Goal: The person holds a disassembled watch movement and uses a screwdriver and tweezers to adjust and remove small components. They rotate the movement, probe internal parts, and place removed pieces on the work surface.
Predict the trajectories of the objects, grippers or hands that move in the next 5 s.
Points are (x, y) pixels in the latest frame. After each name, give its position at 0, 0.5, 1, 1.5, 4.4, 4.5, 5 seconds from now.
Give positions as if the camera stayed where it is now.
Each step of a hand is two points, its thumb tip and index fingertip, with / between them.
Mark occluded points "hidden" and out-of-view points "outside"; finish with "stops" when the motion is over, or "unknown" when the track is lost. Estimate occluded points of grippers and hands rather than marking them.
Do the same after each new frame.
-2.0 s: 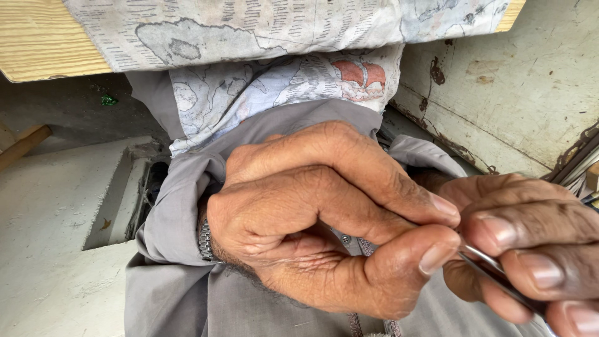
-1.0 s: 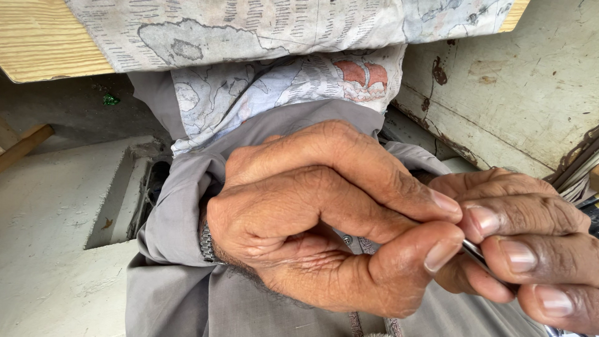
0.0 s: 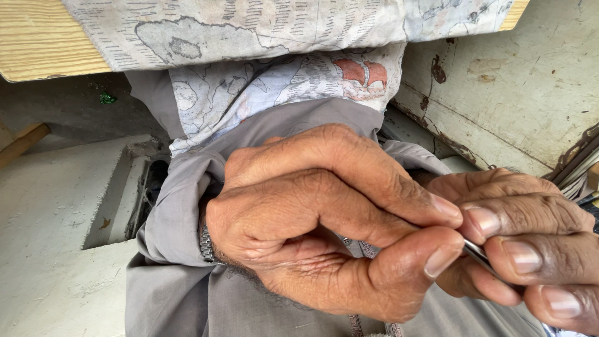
steel tweezers: (487, 263) (505, 258) (506, 241) (507, 224) hidden outside outside
small round watch movement: hidden hidden hidden hidden (377, 94) (451, 125) hidden
left hand: (453, 247)/(412, 229) (462, 248)/(420, 229) (450, 248)/(416, 222) (459, 241)/(425, 217) (338, 88)/(320, 110) (412, 90)/(376, 120) (571, 244)/(525, 215)
right hand: (489, 290)/(525, 266) (533, 289)/(573, 260) (537, 273)/(571, 244) (559, 255)/(593, 223) outside outside outside

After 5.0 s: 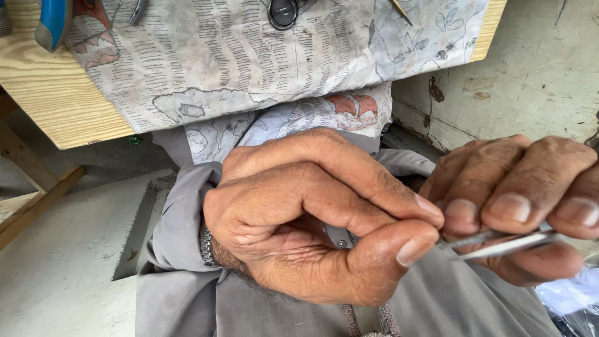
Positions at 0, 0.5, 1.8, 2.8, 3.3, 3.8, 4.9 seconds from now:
steel tweezers: (510, 242) (493, 229) (495, 282) (475, 257) (488, 290) (478, 276) (470, 272)
small round watch movement: hidden hidden (496, 313) (456, 266) (460, 260) (468, 253) (465, 261)
left hand: (422, 234)/(395, 218) (420, 246)/(389, 217) (454, 320)/(482, 287) (434, 263)/(462, 235) (432, 253)/(473, 244) (523, 279)/outside (434, 262)/(463, 243)
right hand: (573, 271)/(582, 230) (538, 246)/(563, 212) (474, 252)/(510, 318) (462, 221)/(478, 290) (509, 248)/(487, 239) (492, 263)/(507, 290) (461, 250)/(490, 292)

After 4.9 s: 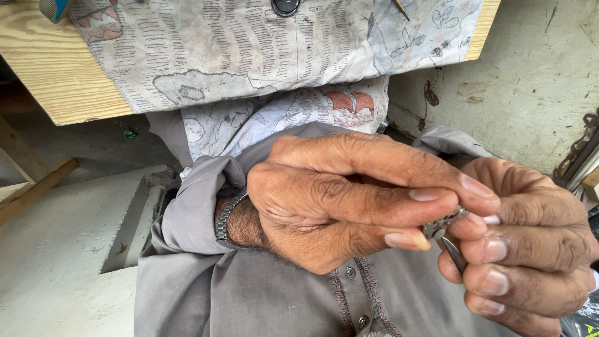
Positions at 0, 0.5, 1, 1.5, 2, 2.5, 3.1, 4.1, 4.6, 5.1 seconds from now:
steel tweezers: (454, 255) (467, 262) (508, 255) (525, 190) (522, 185) (527, 202) (528, 142) (509, 245) (450, 259) (452, 260)
small round watch movement: (442, 224) (446, 230) (433, 213) (418, 204) (418, 204) (423, 209) (316, 188) (387, 226) (415, 244) (414, 252)
left hand: (413, 229)/(439, 205) (412, 227)/(440, 206) (404, 217)/(426, 191) (396, 210)/(407, 184) (399, 208)/(413, 184) (402, 206)/(414, 191) (310, 207)/(302, 189) (358, 248)/(373, 219) (390, 245)/(407, 222) (387, 258)/(412, 233)
right hand: (446, 234)/(472, 273) (457, 246)/(482, 276) (531, 271)/(548, 239) (554, 198)/(553, 169) (569, 182)/(568, 146) (592, 201)/outside (571, 162)/(572, 120) (431, 147)/(442, 165) (431, 242)/(472, 276) (447, 249)/(469, 285)

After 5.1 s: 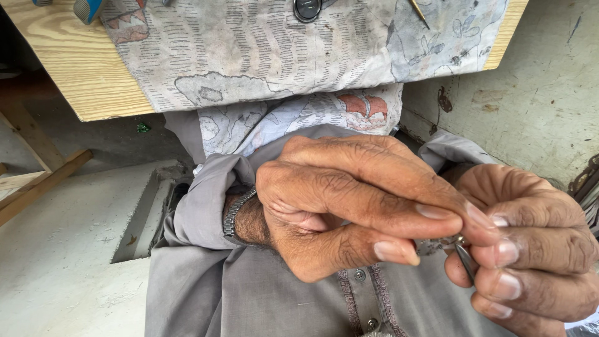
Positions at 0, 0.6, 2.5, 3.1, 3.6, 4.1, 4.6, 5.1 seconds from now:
steel tweezers: (466, 262) (434, 83) hidden (570, 295) (567, 266) (574, 261) (559, 257) hidden
small round watch movement: (438, 244) hidden hidden (464, 252) (466, 257) (480, 264) (468, 251) (502, 258)
left hand: (409, 251)/(439, 225) (242, 17)/(211, 61) (243, 60)/(268, 47) (451, 269)/(497, 179) (433, 250)/(483, 188) (438, 246)/(499, 184) (446, 253)/(497, 172) (469, 271)/(480, 221)
right hand: (461, 251)/(483, 287) (403, 54)/(430, 52) unknown

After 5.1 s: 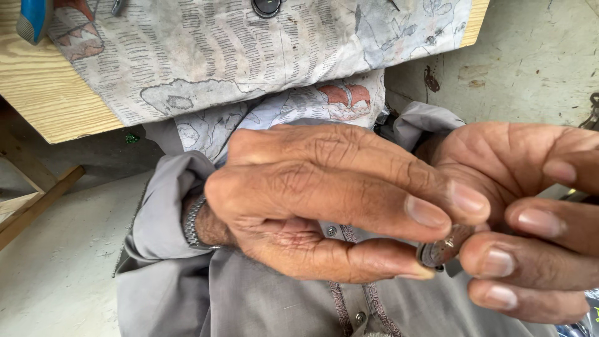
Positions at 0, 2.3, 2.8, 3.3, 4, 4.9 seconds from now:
small round watch movement: (444, 248) (452, 251) (390, 210) (381, 212) (447, 223) (445, 212)
thin brass screwdriver: hidden hidden hidden hidden (483, 290) (467, 257)
left hand: (418, 263)/(416, 213) (410, 241)/(409, 213) (366, 195)/(372, 170) (357, 196)/(357, 168) (436, 220)/(427, 189) (427, 219)/(418, 187)
right hand: (455, 217)/(502, 278) (442, 15)/(434, 8) unknown

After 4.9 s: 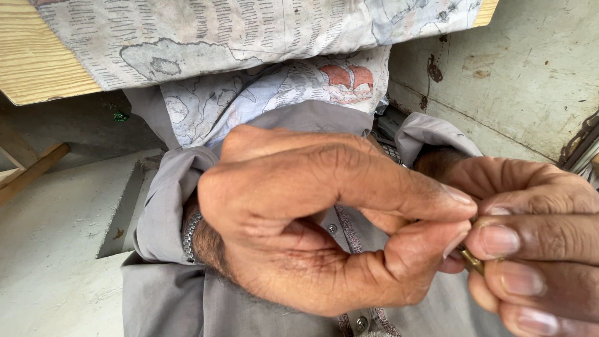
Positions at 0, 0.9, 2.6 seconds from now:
small round watch movement: (471, 223) (464, 233) (487, 246)
thin brass screwdriver: (473, 261) (461, 269) hidden
left hand: (446, 229)/(439, 191) (452, 240)/(436, 209) (450, 240)/(445, 212)
right hand: (478, 204)/(450, 227) (444, 239)/(475, 278) unknown

